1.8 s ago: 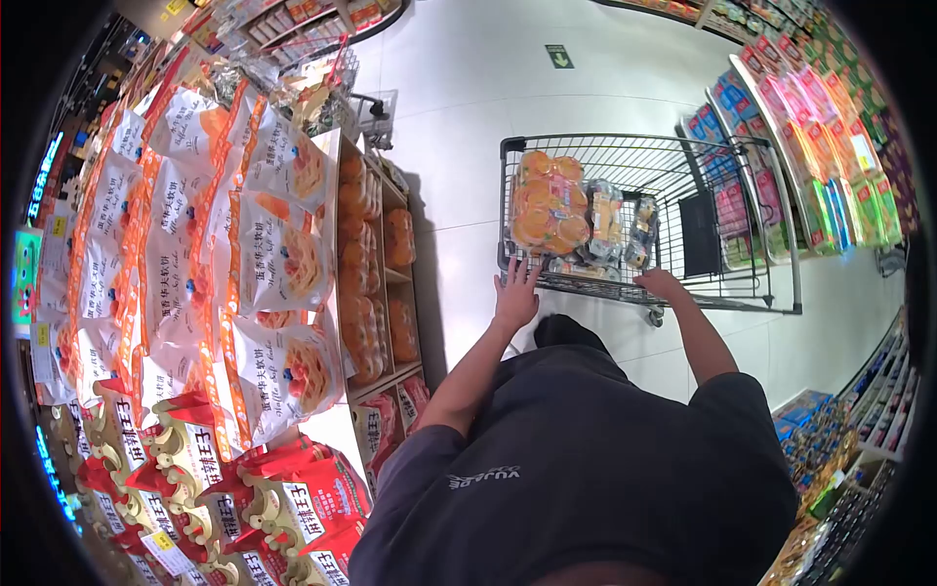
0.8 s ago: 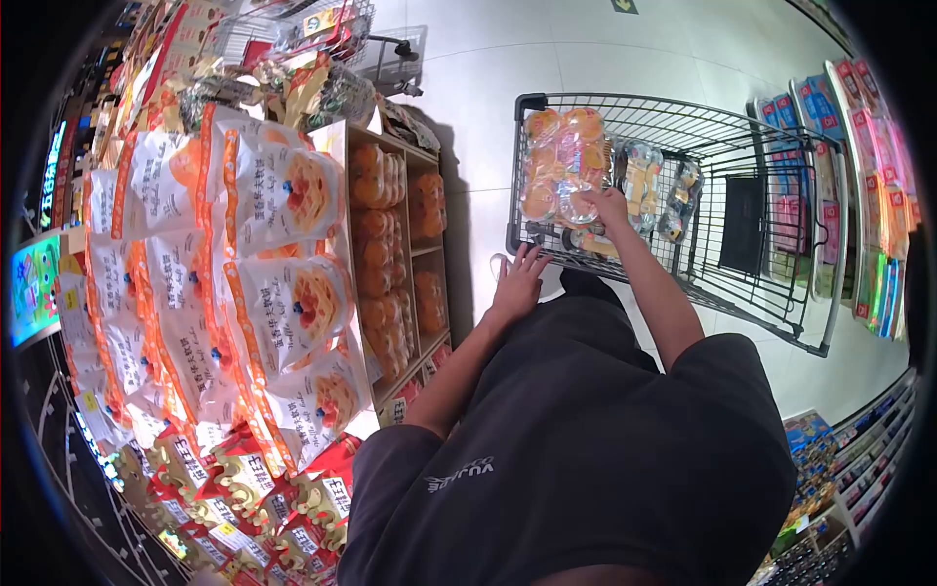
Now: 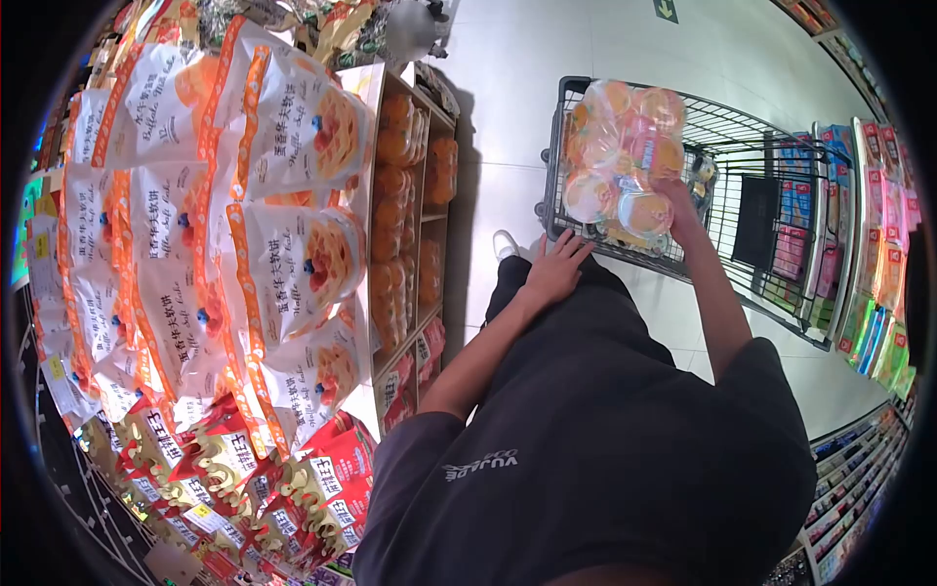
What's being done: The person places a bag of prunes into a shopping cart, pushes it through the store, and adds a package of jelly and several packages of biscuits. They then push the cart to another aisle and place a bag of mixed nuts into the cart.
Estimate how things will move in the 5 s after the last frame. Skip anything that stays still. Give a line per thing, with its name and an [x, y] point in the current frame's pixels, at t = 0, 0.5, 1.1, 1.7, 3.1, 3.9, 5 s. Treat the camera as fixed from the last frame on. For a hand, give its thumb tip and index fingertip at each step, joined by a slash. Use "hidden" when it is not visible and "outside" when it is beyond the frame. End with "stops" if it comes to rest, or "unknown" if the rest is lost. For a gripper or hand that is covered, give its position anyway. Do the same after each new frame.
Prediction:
wire shopping cart: [695, 198] [678, 193] [656, 186] [660, 189] [680, 204] [687, 205] [667, 190]
six-pack of orange jelly cups: [625, 158] [433, 187] [380, 229] [386, 218] hidden hidden hidden
six-pack of orange jelly cups: hidden [601, 163] [601, 163] [601, 163] [598, 159] [653, 193] [437, 138]
left hand: [578, 274]/[590, 245] [588, 273]/[591, 248] [582, 266]/[588, 243] [577, 262]/[584, 240] [591, 274]/[593, 248] [590, 239]/[583, 231] [438, 169]/[443, 160]
right hand: [647, 182]/[641, 171] [464, 213]/[463, 190] [388, 232]/[386, 216] [380, 233]/[386, 225] [617, 158]/[618, 164] [672, 198]/[663, 192] [483, 139]/[490, 123]

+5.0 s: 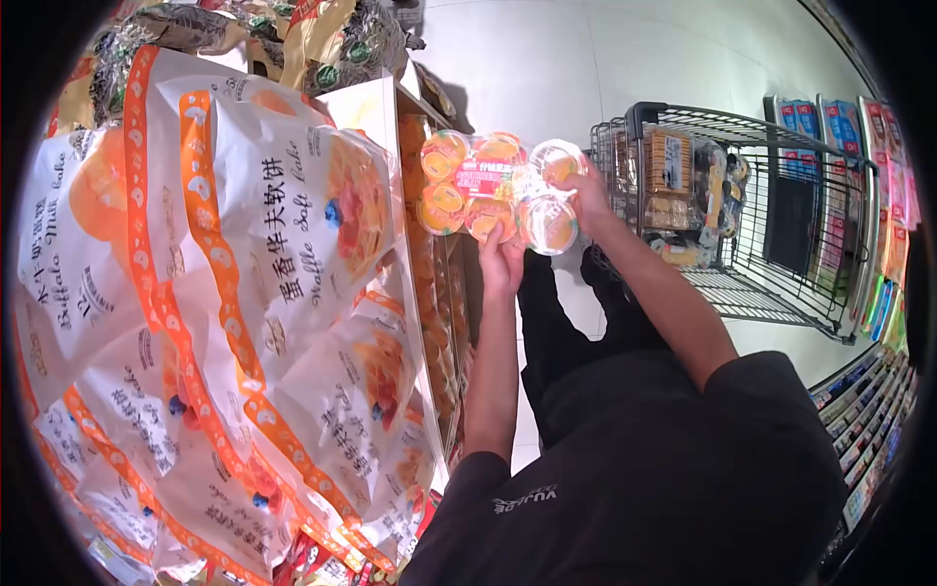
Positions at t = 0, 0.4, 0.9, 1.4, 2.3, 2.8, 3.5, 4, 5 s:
wire shopping cart: [725, 205] [725, 205] [725, 205] [725, 205] [737, 206] [730, 240] [746, 332] [758, 449] [664, 532]
six-pack of orange jelly cups: [501, 190] [447, 162] [417, 168] [422, 155] [594, 250] [594, 250] [594, 250] [594, 250] hidden
left hand: [497, 224]/[495, 205] [410, 226]/[416, 202] [402, 206]/[404, 200] [436, 204]/[409, 200] [641, 299]/[651, 280] [645, 375]/[649, 365] [664, 481]/[665, 474] [678, 532]/[670, 527] [681, 571]/[669, 568]
right hand: [558, 183]/[556, 155] [463, 152]/[464, 127] [404, 145]/[405, 126] [518, 193]/[515, 199] [851, 313]/[860, 312] [853, 306]/[866, 302] [873, 343]/[874, 335] [871, 457]/[876, 449] [765, 560]/[770, 558]

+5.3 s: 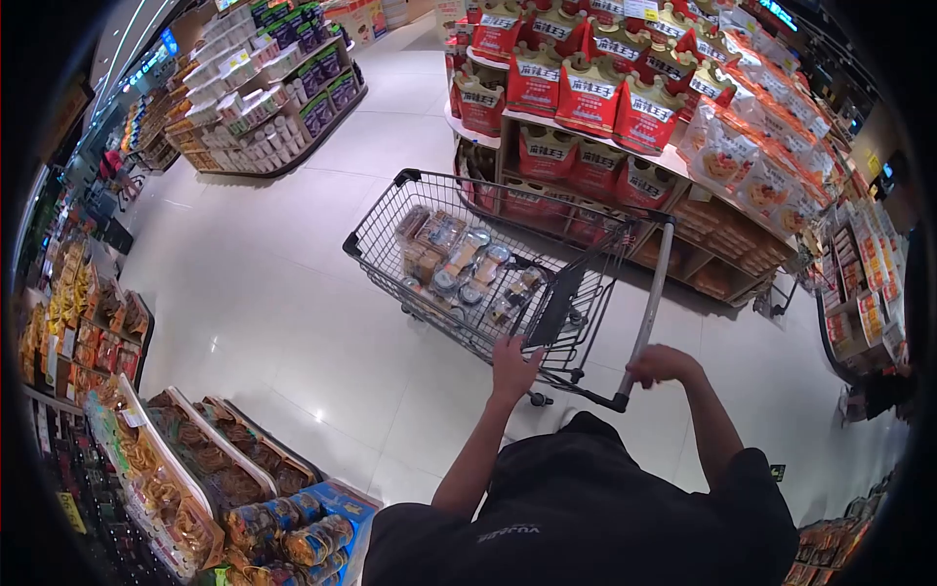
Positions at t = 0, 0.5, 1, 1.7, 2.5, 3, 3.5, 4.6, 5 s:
wire shopping cart: [498, 278] [394, 221] [308, 179] [224, 174] [187, 164] [161, 174] [147, 181] [132, 187] [131, 183]
left hand: [541, 352]/[522, 336] [467, 332]/[453, 350] [332, 282]/[328, 287] [244, 240]/[240, 247] [195, 220]/[191, 226] [175, 212]/[171, 219] [155, 215]/[154, 221] [135, 217]/[134, 221] [134, 211]/[132, 215]
right hand: [632, 362]/[644, 377] [519, 262]/[515, 259] [388, 202]/[389, 204] [284, 180]/[286, 181] [220, 171]/[222, 171] [195, 173]/[198, 173] [177, 181]/[179, 181] [152, 191]/[154, 191] [150, 188]/[151, 187]

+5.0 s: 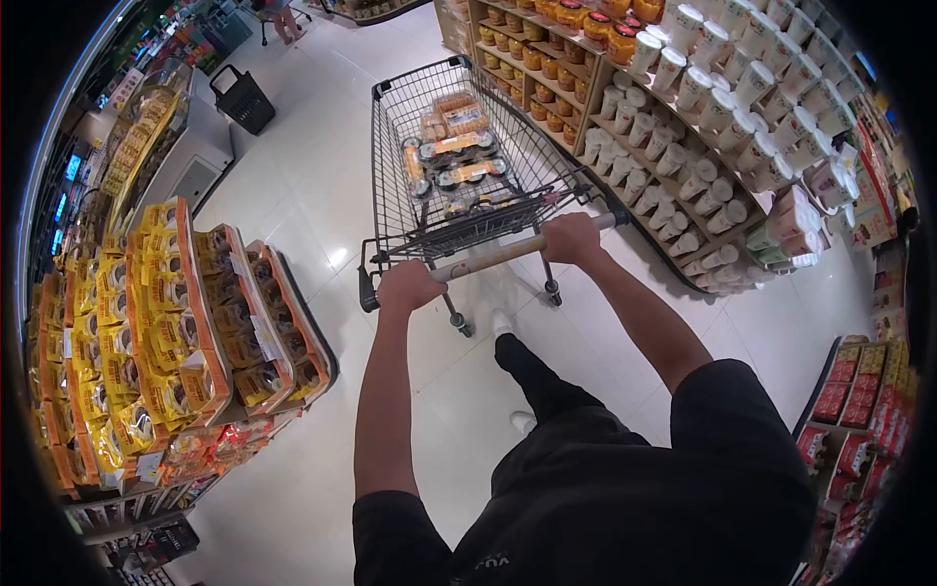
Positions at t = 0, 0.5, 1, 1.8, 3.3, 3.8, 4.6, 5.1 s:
wire shopping cart: [466, 164] [387, 67] [335, 40] [320, 15] [310, 25] [318, 19] [326, 6] [326, 6]
clear pack of biscuits: [433, 127] [433, 127] [433, 127] [433, 127] [433, 127] [433, 127] [349, 39] [354, 3]
left hand: [441, 290]/[421, 286] [374, 186]/[359, 189] [331, 129]/[324, 132] [305, 68]/[303, 78] [320, 50]/[319, 56] [312, 49]/[312, 53] [346, 32]/[347, 32] outside
right hand: [551, 248]/[553, 242] [463, 146]/[466, 144] [404, 103]/[410, 99] [350, 56]/[359, 55] [352, 26]/[352, 29] [371, 23]/[372, 26] [366, 13]/[367, 16] outside

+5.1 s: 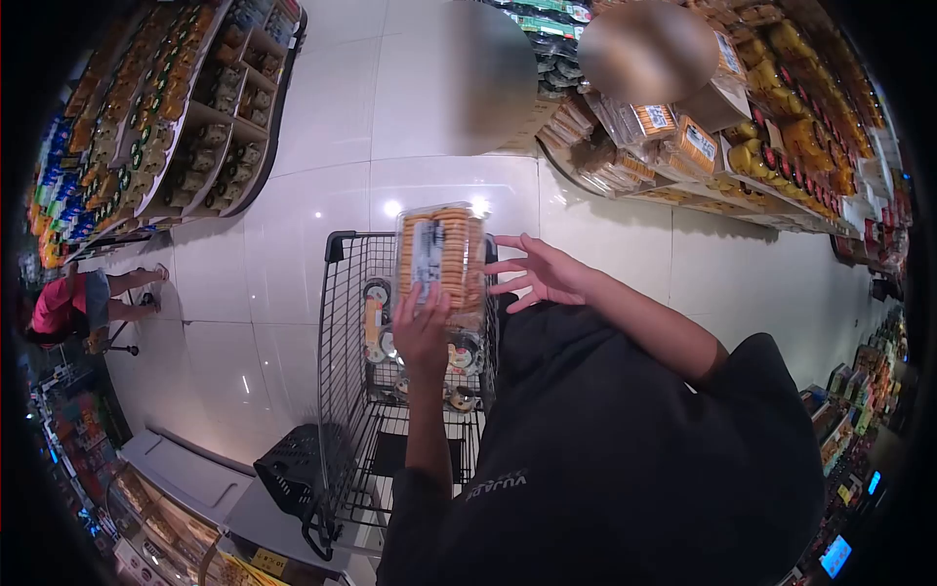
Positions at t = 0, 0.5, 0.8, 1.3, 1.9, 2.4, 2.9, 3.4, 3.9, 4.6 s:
wire shopping cart: [403, 374] [403, 374] [410, 335] [430, 331] [454, 323] [469, 316] [436, 317] stops
clear pack of biscuits: [439, 261] [599, 214] [673, 176] [661, 146] [654, 136] [686, 126] [692, 134] stops
clear pack of biscuits: [449, 247] [449, 247] [449, 247] [449, 247] [449, 247] [449, 247] [449, 247] [466, 227] [463, 233] [544, 240]
left hand: [437, 310]/[441, 291] [541, 270]/[513, 238] [506, 283]/[480, 271] [504, 284]/[488, 281] [520, 264]/[508, 277] [540, 230]/[522, 239] [464, 245]/[435, 246] [451, 226]/[441, 216] [455, 246]/[443, 219] [497, 220]/[496, 206]
right hand: [518, 245]/[500, 255] [651, 223]/[644, 203] [718, 176]/[710, 157] [695, 120]/[683, 117] [680, 108]/[677, 111] [687, 127]/[685, 126] [655, 233]/[652, 237] [654, 271]/[652, 275] [645, 270]/[644, 272] [611, 251]/[593, 190]

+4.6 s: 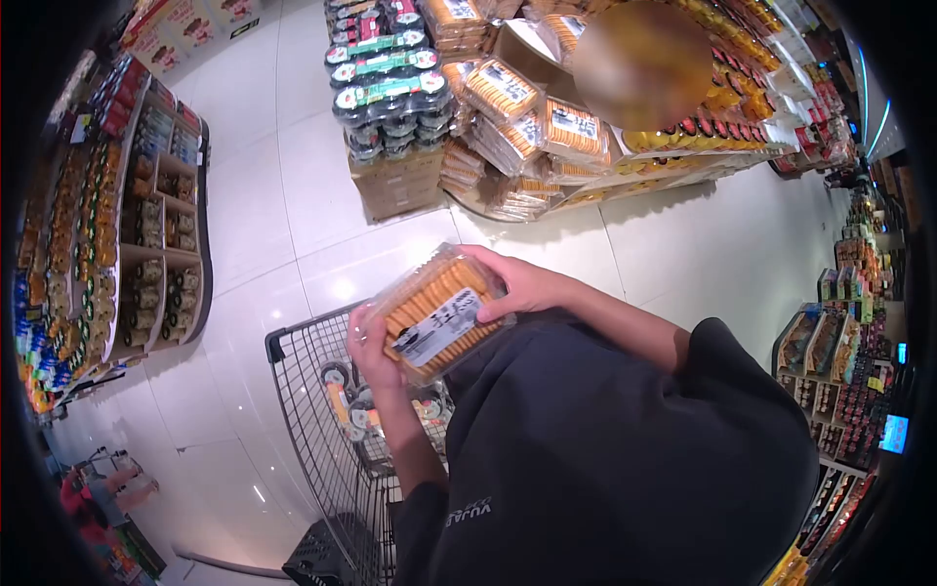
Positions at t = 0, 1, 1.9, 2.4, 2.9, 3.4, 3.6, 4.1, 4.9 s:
clear pack of biscuits: [432, 315] [590, 21] stops
clear pack of biscuits: [403, 346] [403, 346] [418, 350] [413, 354] [378, 293] [561, 121] [548, 107] [539, 96] [541, 94]
left hand: [367, 321]/[370, 303] [436, 307]/[420, 309] [409, 352]/[383, 357] [405, 353]/[387, 355] [345, 288]/[332, 285] [525, 146]/[504, 135] [480, 172]/[473, 168] [385, 372]/[391, 369] [400, 339]/[380, 346]
right hand: [484, 314]/[456, 253] [606, 26]/[594, 27] [600, 89]/[595, 83] [553, 210]/[546, 192] [499, 221]/[476, 187] [581, 128]/[573, 131] [571, 107]/[568, 110] [558, 96]/[574, 114] [577, 273]/[584, 278]

